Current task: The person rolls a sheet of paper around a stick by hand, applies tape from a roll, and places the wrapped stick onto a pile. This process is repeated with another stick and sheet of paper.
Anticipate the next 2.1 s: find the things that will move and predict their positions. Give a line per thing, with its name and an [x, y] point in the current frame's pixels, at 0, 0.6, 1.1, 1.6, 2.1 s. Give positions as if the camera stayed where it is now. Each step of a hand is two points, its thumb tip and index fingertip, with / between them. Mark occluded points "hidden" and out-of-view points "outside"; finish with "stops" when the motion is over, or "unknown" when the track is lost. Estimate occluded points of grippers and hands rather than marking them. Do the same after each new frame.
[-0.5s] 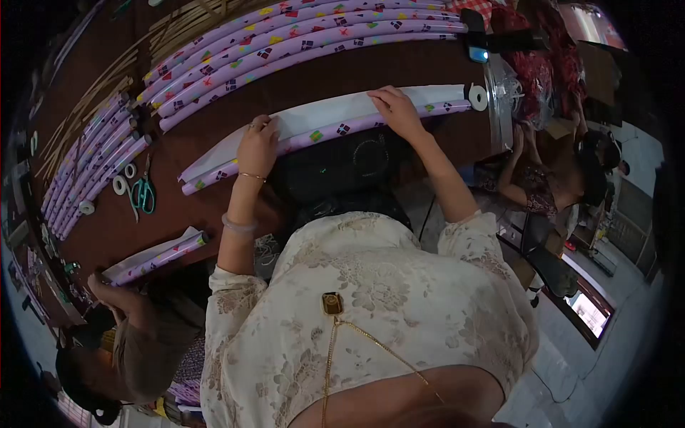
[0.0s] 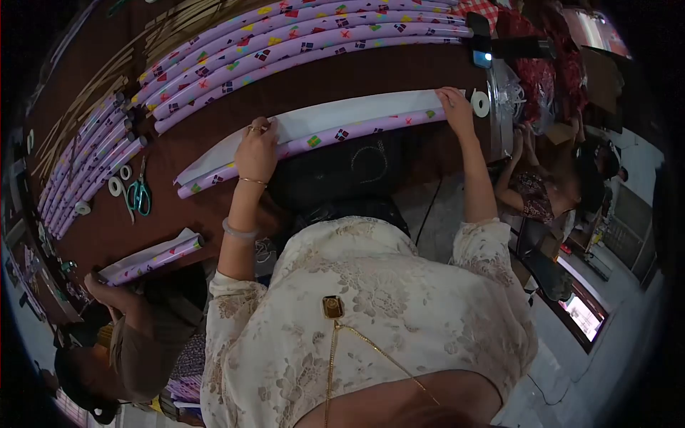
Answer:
partly rolled purple patterned paper: [323, 127] [321, 130] [317, 129] [313, 130] [296, 132]
left hand: [273, 138]/[276, 124] [274, 139]/[275, 124] [274, 138]/[275, 123] [212, 149]/[213, 140] [181, 162]/[167, 164]
right hand: [441, 94]/[439, 92] [445, 94]/[453, 91] [444, 87]/[449, 87] [447, 87]/[453, 86] [455, 89]/[453, 82]

